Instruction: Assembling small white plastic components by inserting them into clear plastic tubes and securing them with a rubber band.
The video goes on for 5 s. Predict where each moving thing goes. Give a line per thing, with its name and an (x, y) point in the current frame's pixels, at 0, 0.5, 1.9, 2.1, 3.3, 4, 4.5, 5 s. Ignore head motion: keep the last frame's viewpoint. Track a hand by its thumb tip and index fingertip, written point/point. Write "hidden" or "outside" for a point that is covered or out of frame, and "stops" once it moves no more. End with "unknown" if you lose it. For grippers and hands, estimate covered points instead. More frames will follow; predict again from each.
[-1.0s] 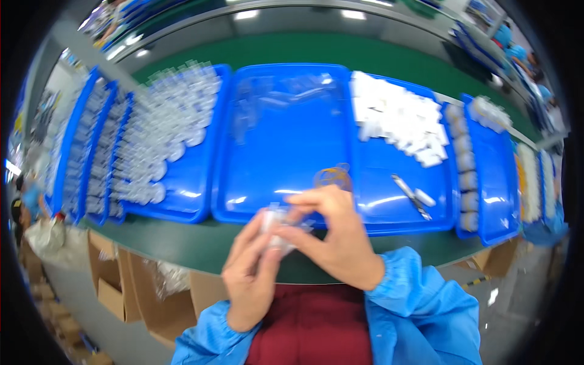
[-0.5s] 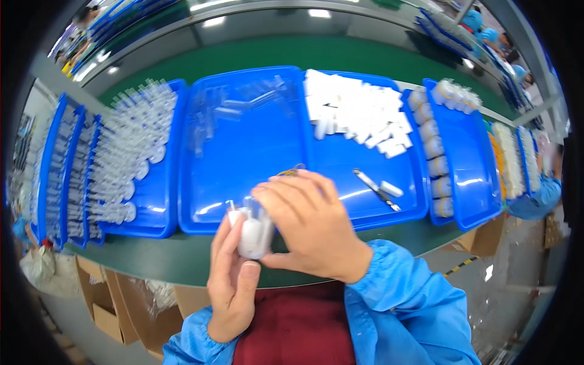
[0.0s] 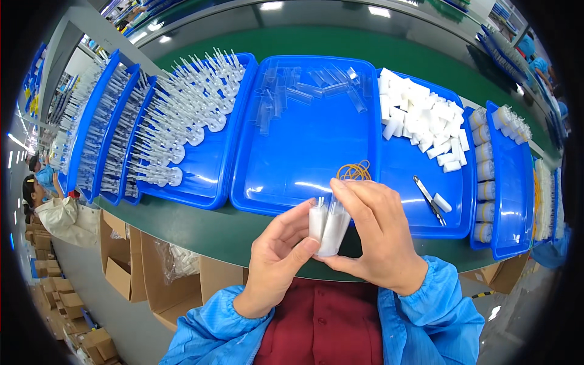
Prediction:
bundle of clear tubes with white inserts: (328, 226) (332, 247) (330, 237) (334, 241) (335, 251) (336, 249) (332, 232) (341, 254)
orange rubber band: hidden hidden (340, 215) (318, 229) (314, 255) (336, 252) (331, 227) (342, 248)
left hand: (315, 238)/(308, 199) (324, 256)/(329, 224) (357, 249)/(350, 229) (344, 248)/(335, 227) (343, 255)/(316, 175) (336, 279)/(330, 214) (338, 259)/(319, 201) (329, 273)/(342, 226)
right hand: (330, 252)/(334, 189) (332, 266)/(331, 220) (333, 255)/(328, 198) (332, 262)/(321, 201) (326, 269)/(319, 233) (344, 277)/(344, 222) (336, 260)/(346, 200) (347, 277)/(348, 218)

